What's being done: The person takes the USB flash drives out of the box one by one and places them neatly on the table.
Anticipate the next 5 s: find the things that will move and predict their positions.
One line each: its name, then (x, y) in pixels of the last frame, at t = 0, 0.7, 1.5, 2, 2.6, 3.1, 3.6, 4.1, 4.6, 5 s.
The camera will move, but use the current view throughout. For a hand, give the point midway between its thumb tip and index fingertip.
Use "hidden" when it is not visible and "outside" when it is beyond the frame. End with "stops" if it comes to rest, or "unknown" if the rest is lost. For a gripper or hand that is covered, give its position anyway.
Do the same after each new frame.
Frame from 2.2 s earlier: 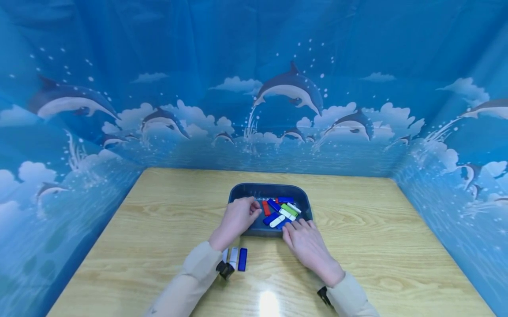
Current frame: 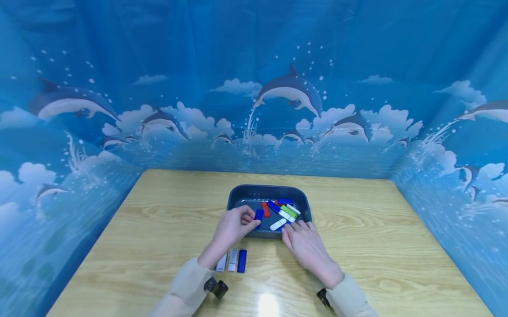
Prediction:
dark blue USB flash drive: (259, 217) (256, 242) (253, 261) stops
white rounded USB flash drive: (278, 225) (278, 225) (278, 225) (278, 225) (278, 225) (278, 225) (280, 222) (278, 221) (277, 213) (275, 212)
left hand: (257, 220) (254, 246) (257, 260) (253, 238) (266, 218) (276, 220) (277, 224) (270, 223) (276, 216) (275, 215)

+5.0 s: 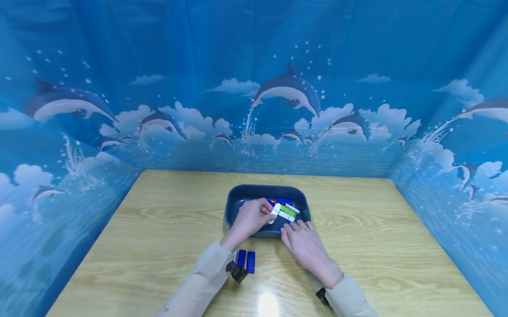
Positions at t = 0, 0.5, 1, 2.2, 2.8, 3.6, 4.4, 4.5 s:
white rounded USB flash drive: (274, 212) (271, 218) (264, 239) (259, 262) stops
left hand: (274, 215) (270, 221) (264, 240) (262, 260) (255, 237) (250, 228) stops
right hand: (284, 235) (284, 235) (283, 234) (284, 234) (284, 235) (283, 234) (282, 229) (281, 224)

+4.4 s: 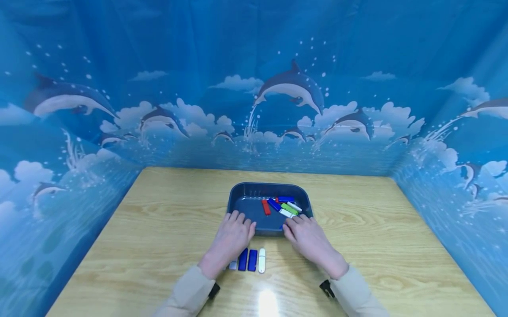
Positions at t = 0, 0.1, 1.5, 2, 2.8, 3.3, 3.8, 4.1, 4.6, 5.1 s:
red USB flash drive: (266, 207) (266, 207) (263, 206) (264, 208) (274, 206) (277, 234) (276, 256) (274, 257) (271, 262) (271, 262)
right hand: (284, 227) (283, 222) (266, 210) (267, 212) (274, 207) (278, 236) (274, 253) (272, 255) (270, 259) (275, 249)

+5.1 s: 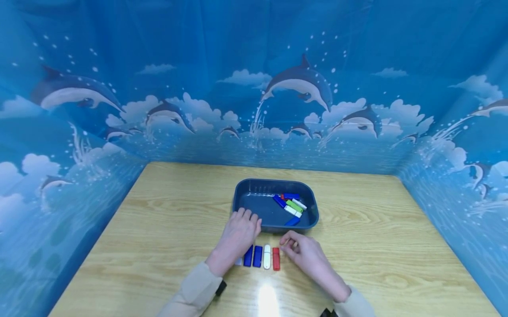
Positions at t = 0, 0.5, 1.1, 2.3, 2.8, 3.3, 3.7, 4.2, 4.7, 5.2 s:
blue rounded USB flash drive: (292, 221) (292, 221) (291, 222) (287, 202) (292, 203) (293, 224) (292, 243) (290, 256) stops
right hand: (281, 247) (294, 209) (292, 219) (289, 204) (293, 206) (294, 226) (294, 247) (287, 254) (284, 256) (288, 250)

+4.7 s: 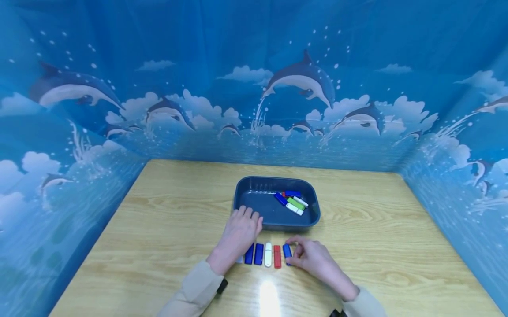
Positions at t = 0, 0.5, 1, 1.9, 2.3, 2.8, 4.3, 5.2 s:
white rectangular USB flash drive: (294, 209) (294, 209) (294, 209) (291, 209) (290, 210) (288, 209) (304, 241) (298, 255)
right hand: (285, 254) (289, 248) (299, 222) (292, 209) (292, 209) (288, 209) (303, 237) (296, 253)

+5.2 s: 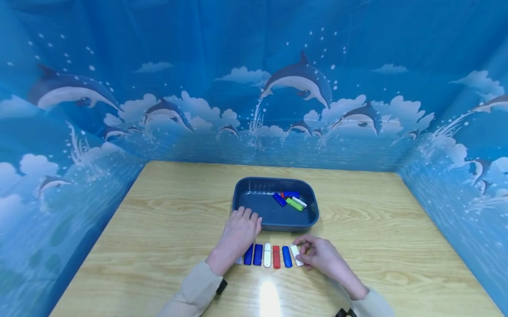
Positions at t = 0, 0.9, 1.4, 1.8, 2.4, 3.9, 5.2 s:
flat white USB flash drive: (300, 202) (300, 202) (295, 200) (294, 202) (289, 208) (305, 222) (306, 256)
right hand: (295, 253) (303, 211) (297, 200) (300, 203) (290, 210) (306, 224) (306, 253)

